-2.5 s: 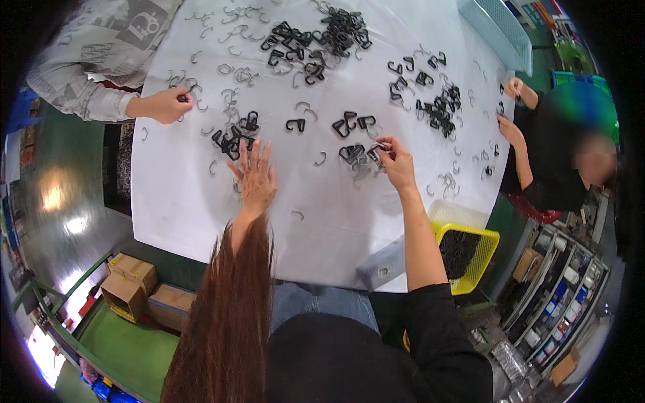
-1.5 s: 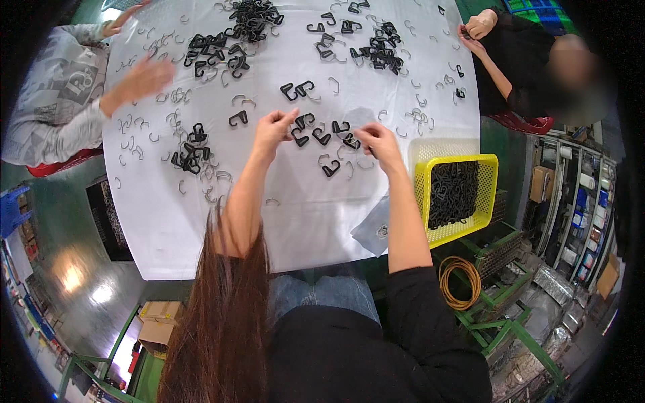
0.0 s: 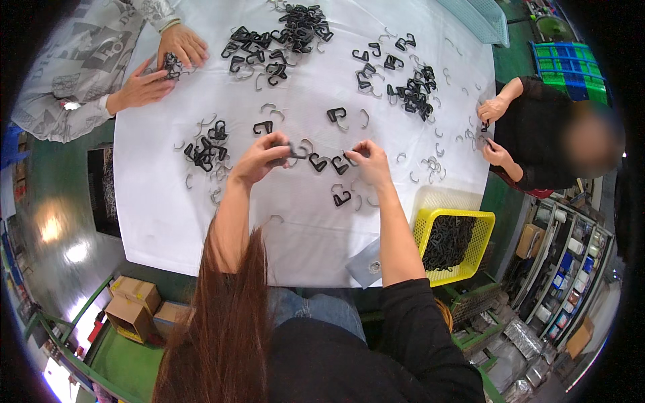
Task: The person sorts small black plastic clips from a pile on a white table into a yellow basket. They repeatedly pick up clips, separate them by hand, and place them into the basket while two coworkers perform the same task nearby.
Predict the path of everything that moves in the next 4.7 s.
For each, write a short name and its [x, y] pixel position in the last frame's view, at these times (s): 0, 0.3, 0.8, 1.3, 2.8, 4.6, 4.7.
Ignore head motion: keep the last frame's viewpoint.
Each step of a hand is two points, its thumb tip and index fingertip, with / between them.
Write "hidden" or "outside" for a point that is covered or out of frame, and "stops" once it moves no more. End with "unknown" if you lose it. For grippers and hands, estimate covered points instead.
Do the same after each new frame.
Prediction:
black plastic clip: [263, 127] [263, 127] [263, 134] [286, 200] hidden hidden hidden
black plastic clip: [336, 115] [336, 115] [337, 111] [329, 137] hidden hidden hidden
left hand: [288, 147]/[290, 143] [261, 124]/[263, 123] [273, 138]/[262, 133] [290, 179]/[295, 180] [325, 158]/[326, 149] [216, 164]/[201, 152] [208, 164]/[193, 152]
right hand: [350, 152]/[357, 147] [350, 116]/[356, 116] [326, 119]/[341, 110] [324, 143]/[337, 127] [366, 176]/[371, 170] [283, 161]/[274, 139] [257, 154]/[246, 132]

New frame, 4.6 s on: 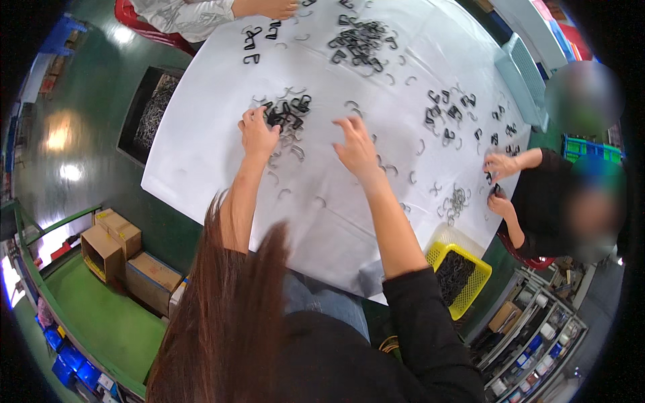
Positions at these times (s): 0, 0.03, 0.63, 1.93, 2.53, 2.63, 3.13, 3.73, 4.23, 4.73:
black plastic clip: hidden hidden [344, 189] [344, 189] [344, 189] [347, 187] [366, 205] hidden hidden hidden
black plastic clip: hidden hidden hidden hidden [359, 171] [358, 169] [407, 203] hidden hidden hidden
pile of gray C-shaped scraps: [455, 203] [455, 203] [455, 203] [455, 203] [455, 203] [455, 203] [455, 203] [455, 203] [458, 183] [286, 122]
left hand: [281, 129]/[273, 111] [273, 126]/[264, 109] [311, 141]/[320, 142] [315, 143]/[310, 132] [342, 194]/[331, 183] [345, 196]/[336, 184] [362, 205]/[353, 198] [429, 236]/[440, 227] [391, 216]/[406, 207] [379, 167]/[393, 152]
right hand: [346, 150]/[348, 129] [325, 135]/[325, 113] [397, 166]/[394, 165] [331, 168]/[345, 163] [373, 164]/[375, 165] [360, 168]/[372, 161] [400, 203]/[408, 205] [463, 262]/[475, 259] [455, 170]/[464, 169] [389, 121]/[396, 110]

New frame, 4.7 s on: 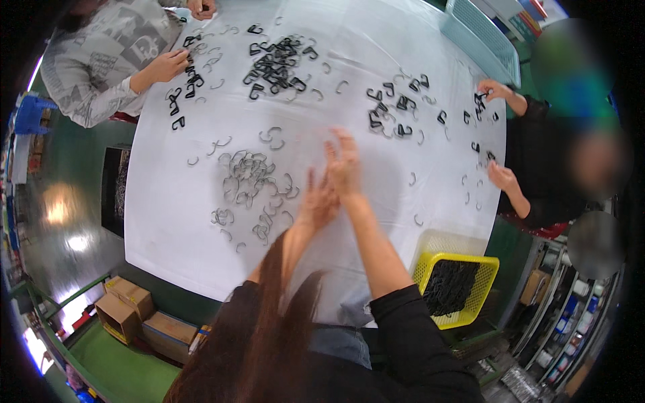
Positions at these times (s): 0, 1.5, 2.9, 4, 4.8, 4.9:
left hand: [338, 195]/[347, 175] [348, 168]/[342, 148] [348, 188]/[350, 185] [384, 226]/[380, 213] [353, 229]/[346, 218] [359, 229]/[353, 219]
right hand: [327, 145]/[332, 130] [396, 220]/[397, 211] [372, 197]/[385, 187] [440, 264]/[445, 258] [369, 230]/[383, 220] [367, 230]/[376, 223]

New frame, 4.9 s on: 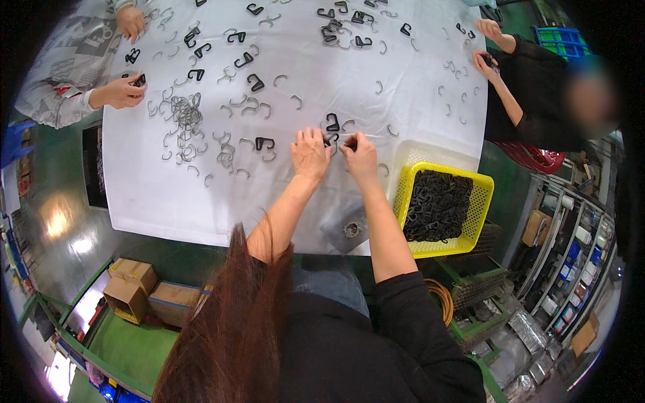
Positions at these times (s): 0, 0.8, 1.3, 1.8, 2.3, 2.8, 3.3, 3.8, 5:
black plastic clip: [333, 122] [332, 126] [327, 138] hidden hidden hidden hidden hidden hidden
black plastic clip: [236, 37] [236, 37] [236, 37] [236, 37] [236, 37] [244, 42] [249, 54] hidden hidden
left hand: [330, 147]/[321, 137] [257, 86]/[245, 75] [264, 85]/[253, 72] [243, 70]/[237, 68] [243, 64]/[247, 62] [212, 58]/[201, 55] [152, 89]/[163, 88] [250, 138]/[245, 135] [326, 61]/[318, 50]
right hand: [339, 148]/[348, 140] [331, 134]/[344, 132] [329, 143]/[340, 141] [275, 79]/[290, 73] [272, 54]/[273, 58] [247, 47]/[257, 35] [237, 40]/[236, 45] [207, 89]/[217, 83] [398, 85]/[409, 81]

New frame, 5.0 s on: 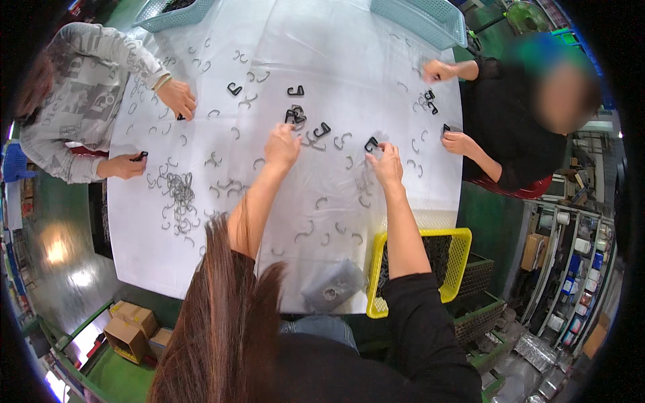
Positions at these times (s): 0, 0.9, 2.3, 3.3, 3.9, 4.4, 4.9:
yellow plastic basket: [428, 268] [428, 268] [428, 268] [412, 266] [410, 261] [289, 81] [238, 32]
left hand: [301, 138]/[293, 128] [308, 96]/[297, 92] [231, 141]/[234, 141] [392, 206]/[389, 201] [223, 260]/[225, 252] [193, 298]/[188, 291] [196, 299]/[185, 290]
right hand: [370, 154]/[381, 148] [324, 139]/[334, 136] [292, 106]/[300, 98] [416, 296]/[416, 299] [400, 297]/[405, 288] [336, 128]/[341, 122] [260, 54]/[265, 54]

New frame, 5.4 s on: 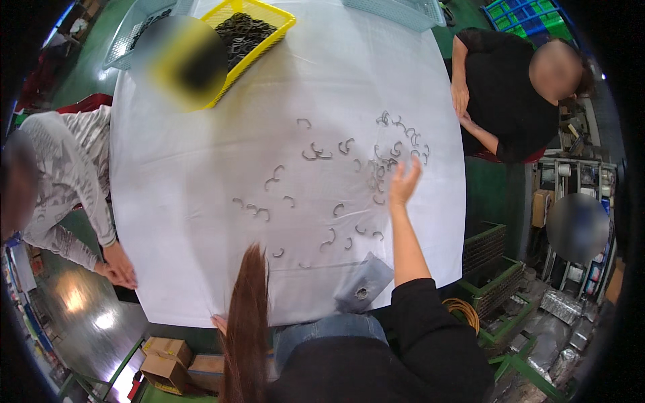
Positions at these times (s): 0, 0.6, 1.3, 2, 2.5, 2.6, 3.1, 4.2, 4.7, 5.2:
bunch of gray C-shaped scraps: [393, 156] [341, 155] [246, 218] [246, 218] [218, 206] [196, 206] [149, 261] hidden hidden hidden
left hand: [231, 316]/[212, 311] [234, 316]/[211, 313] [242, 318]/[217, 316] [240, 312]/[215, 311] [200, 319]/[200, 313] [183, 320]/[184, 315] [174, 332]/[177, 328] [167, 376]/[166, 369] unknown
right hand: [400, 161]/[415, 155] [309, 148]/[309, 127] [286, 145]/[296, 123] [346, 212]/[366, 203] [208, 185]/[212, 165] [176, 194]/[177, 176] [282, 231]/[301, 219] [117, 272]/[112, 261] [135, 266]/[132, 254] [144, 293]/[152, 295]

